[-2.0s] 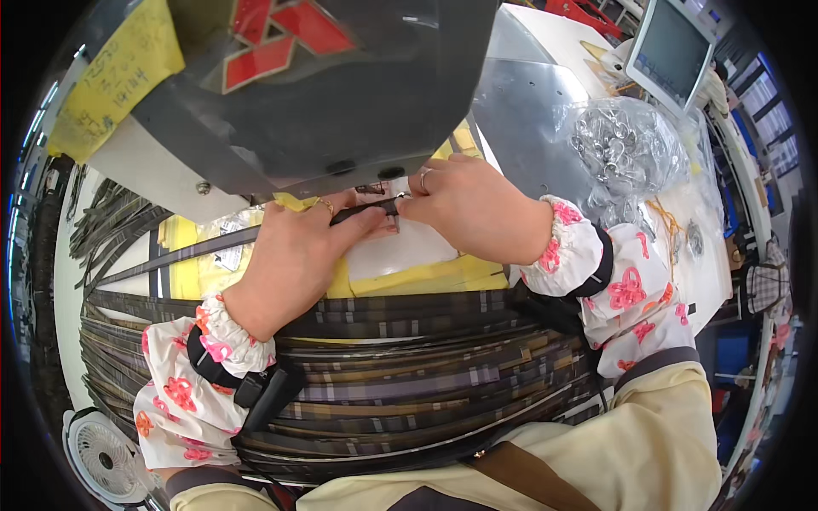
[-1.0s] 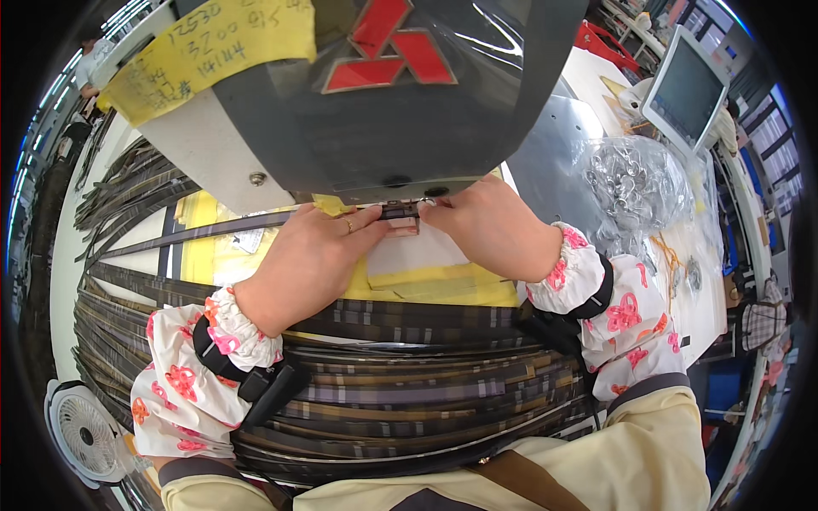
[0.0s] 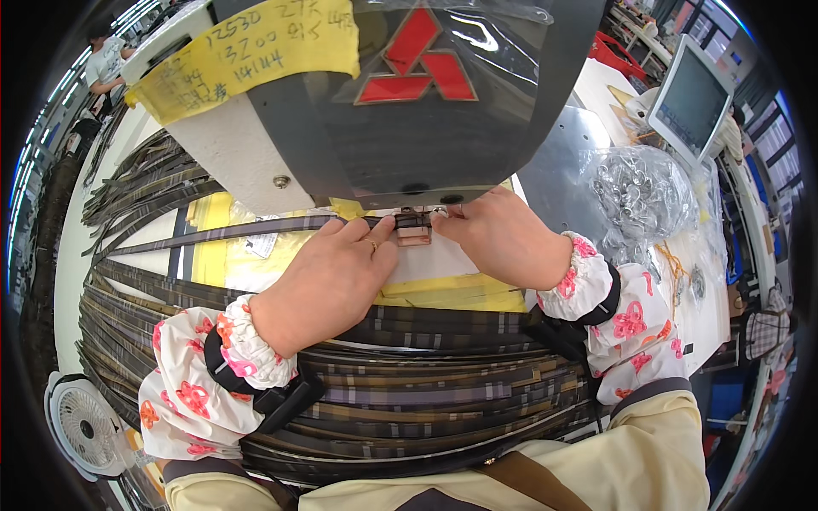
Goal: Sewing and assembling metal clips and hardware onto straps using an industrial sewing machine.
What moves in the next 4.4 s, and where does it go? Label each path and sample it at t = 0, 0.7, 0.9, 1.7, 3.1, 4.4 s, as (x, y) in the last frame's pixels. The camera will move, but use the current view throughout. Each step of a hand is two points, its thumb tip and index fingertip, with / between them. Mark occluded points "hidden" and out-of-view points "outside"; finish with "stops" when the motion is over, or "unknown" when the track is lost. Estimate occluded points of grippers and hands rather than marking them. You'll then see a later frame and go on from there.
purple-gray plaid strap: (233, 231) (234, 231) (230, 230) (225, 214) (220, 211) (206, 187)
left hand: (375, 275)/(377, 257) (376, 275)/(367, 270) (371, 276)/(360, 269) (421, 256)/(419, 244) (439, 238)/(434, 228) (358, 240)/(339, 225)
right hand: (464, 239)/(451, 228) (463, 234)/(449, 223) (462, 233)/(446, 221) (489, 204)/(470, 203) (505, 210)/(489, 205) (488, 306)/(500, 293)

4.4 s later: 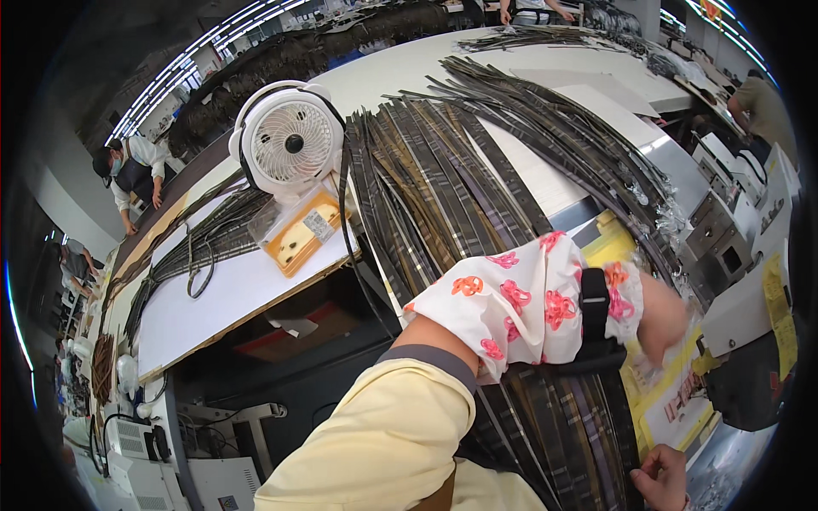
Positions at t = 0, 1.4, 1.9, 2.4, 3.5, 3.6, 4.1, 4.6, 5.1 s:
dark plaid strap: hidden (626, 318) (620, 312) (596, 304) (539, 216) (542, 221) (626, 315) (643, 297) (645, 303)
left hand: (650, 364)/(647, 341) (642, 416)/(638, 407) (655, 414)/(650, 407) (668, 416)/(653, 402) (674, 461)/(680, 449) (678, 458)/(681, 449) (661, 420)/(660, 412) (664, 367)/(680, 386) (657, 373)/(674, 397)
right hand: (637, 473)/(650, 473) (698, 508)/(703, 503) unknown

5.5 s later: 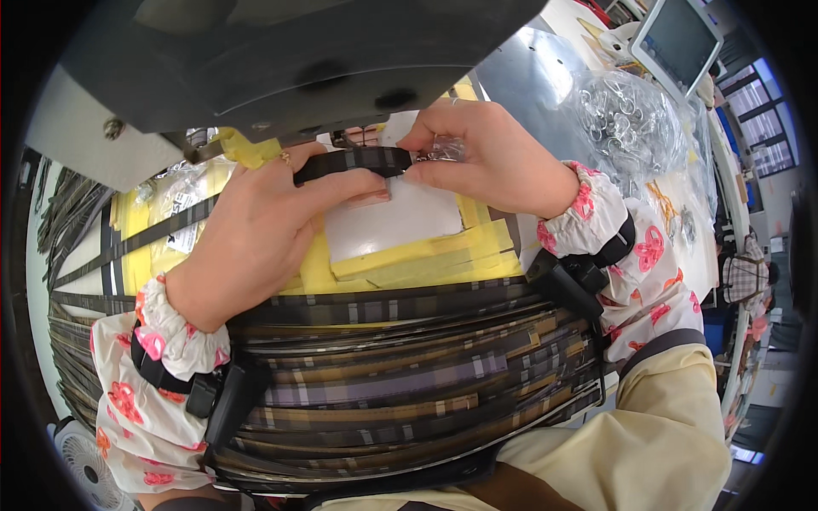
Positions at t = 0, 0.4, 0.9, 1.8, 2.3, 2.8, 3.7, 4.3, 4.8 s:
dark plaid strap: (166, 226) (152, 266) (151, 251) (150, 227) (121, 239) (124, 240) (113, 244) (107, 250) (108, 252)
metal swivel clip: (437, 153) (424, 158) (397, 173) hidden hidden hidden hidden hidden hidden
left hand: (317, 203)/(367, 173) (335, 189)/(376, 161) (315, 194)/(363, 167) (314, 202)/(350, 172) (373, 184)/(372, 175) (355, 194)/(372, 181) (301, 226)/(342, 162) (321, 210)/(342, 161) (314, 217)/(343, 165)
right hand: (419, 171)/(415, 144) (406, 178)/(400, 155) (412, 180)/(398, 167) (423, 187)/(400, 171) (442, 159)/(423, 150) (450, 157)/(423, 148) (427, 169)/(396, 146) (427, 173)/(392, 148) (429, 176)/(397, 157)

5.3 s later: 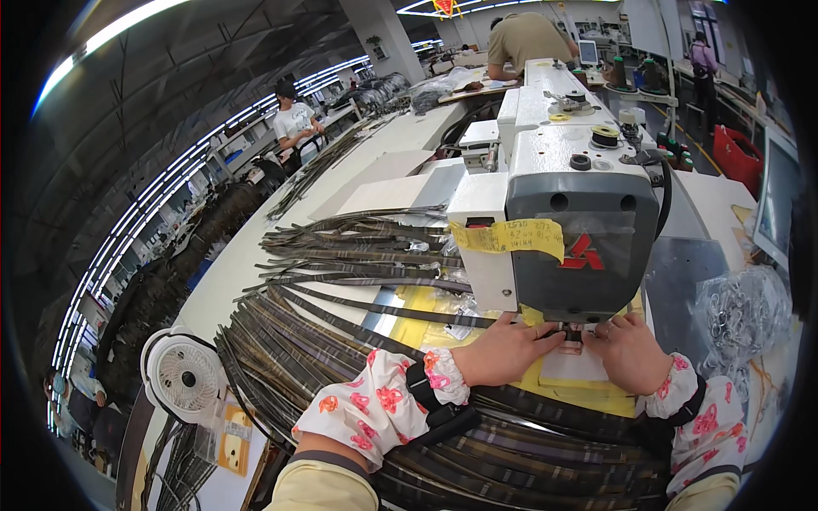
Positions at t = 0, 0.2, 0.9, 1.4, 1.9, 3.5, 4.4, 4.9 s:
dark plaid strap: (390, 310) (390, 310) (390, 309) (395, 307) (395, 309) (443, 319) (437, 313) (431, 310)
left hand: (520, 363)/(560, 332) (520, 361)/(560, 330) (528, 359)/(561, 333) (543, 357)/(567, 336) (540, 362)/(566, 338) (531, 345)/(553, 336) (521, 351)/(546, 343) (522, 349)/(540, 344)
right hand: (603, 354)/(590, 335) (603, 353)/(590, 332) (609, 353)/(593, 334) (621, 345)/(601, 335) (620, 347)/(600, 334) (597, 346)/(591, 341) (597, 352)/(584, 339) (604, 351)/(595, 341)

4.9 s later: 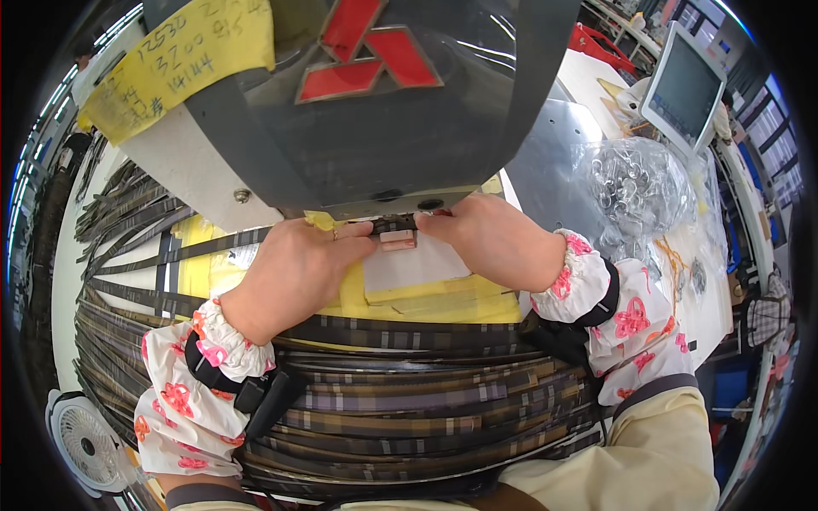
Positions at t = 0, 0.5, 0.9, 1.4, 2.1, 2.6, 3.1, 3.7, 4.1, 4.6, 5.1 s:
purple-gray plaid strap: (143, 234) (143, 234) (143, 234) (143, 234) (143, 234) (143, 234) (143, 234) (143, 234) (143, 234) (143, 234) (217, 213)
dark plaid strap: (204, 248) (197, 251) (206, 250) (206, 253) (204, 250) (208, 249) (210, 250) (211, 253) (192, 259) (170, 257) (179, 249)
metal swivel clip: (424, 216) (423, 213) (424, 215) (426, 222) (424, 214) (424, 211) (426, 217) (426, 221) (413, 238) (390, 267) (272, 240)
left hand: (340, 261)/(363, 247) (338, 268)/(360, 249) (350, 268)/(364, 255) (354, 279)/(362, 266) (353, 273)/(360, 259) (351, 270)/(363, 254) (351, 275)/(362, 260) (354, 278)/(364, 263) (362, 275)/(376, 255) (335, 255)/(349, 233) (217, 224)/(222, 153)
right hand: (457, 238)/(440, 227) (458, 231)/(432, 216) (458, 244)/(422, 219) (463, 244)/(437, 228) (460, 240)/(423, 217) (463, 233)/(432, 216) (463, 244)/(426, 218) (461, 246)/(426, 222) (466, 240)/(439, 230) (447, 296)/(409, 268) (448, 305)/(413, 284)

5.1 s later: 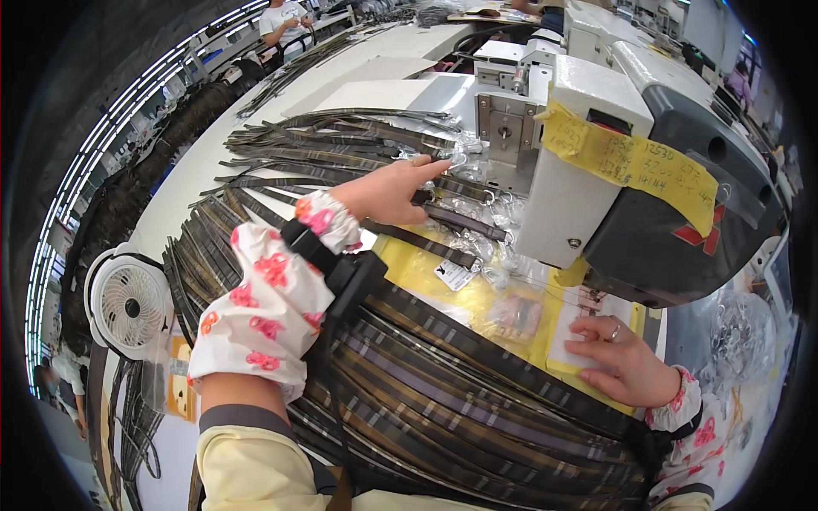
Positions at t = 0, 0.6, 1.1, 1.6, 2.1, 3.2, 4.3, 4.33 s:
dark plaid strap: (396, 298) (396, 298) (444, 325) (484, 356) (448, 315) (446, 297) (448, 286) (444, 289)
metal swivel clip: hidden hidden hidden hidden hidden (701, 306) (617, 337) (618, 336)
left hand: (423, 220)/(451, 163) (378, 141)/(395, 111) (429, 329)/(447, 311) (448, 352)/(474, 340) (502, 393)/(533, 376) (538, 358)/(529, 349) (554, 323)/(551, 315) (553, 325)/(546, 319)
right hand: (586, 378)/(572, 350) (586, 380)/(572, 352) (601, 409)/(595, 382) (601, 413)/(602, 397) (586, 400)/(591, 388) (695, 321)/(706, 315) (611, 342)/(621, 334) (611, 341)/(622, 333)

